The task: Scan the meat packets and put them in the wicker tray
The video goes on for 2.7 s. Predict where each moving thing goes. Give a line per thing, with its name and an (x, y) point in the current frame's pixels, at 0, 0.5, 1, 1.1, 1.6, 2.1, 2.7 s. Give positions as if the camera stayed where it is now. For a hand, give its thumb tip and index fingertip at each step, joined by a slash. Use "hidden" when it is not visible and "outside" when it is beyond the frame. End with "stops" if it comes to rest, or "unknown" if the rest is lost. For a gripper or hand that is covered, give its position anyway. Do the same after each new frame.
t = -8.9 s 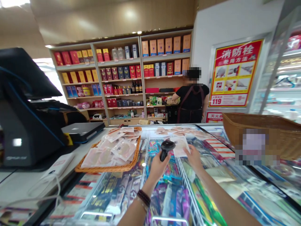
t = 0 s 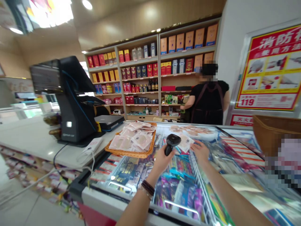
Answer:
black handheld barcode scanner: (172, 143) (131, 131) (111, 141) (112, 141) (148, 135) (159, 139) (171, 143)
clear meat packet with white label: (185, 143) (159, 134) (137, 126) (137, 126) hidden hidden hidden
left hand: (174, 150)/(172, 151) (135, 136)/(132, 139) (115, 145)/(114, 147) (116, 146)/(115, 148) (152, 142)/(150, 145) unknown

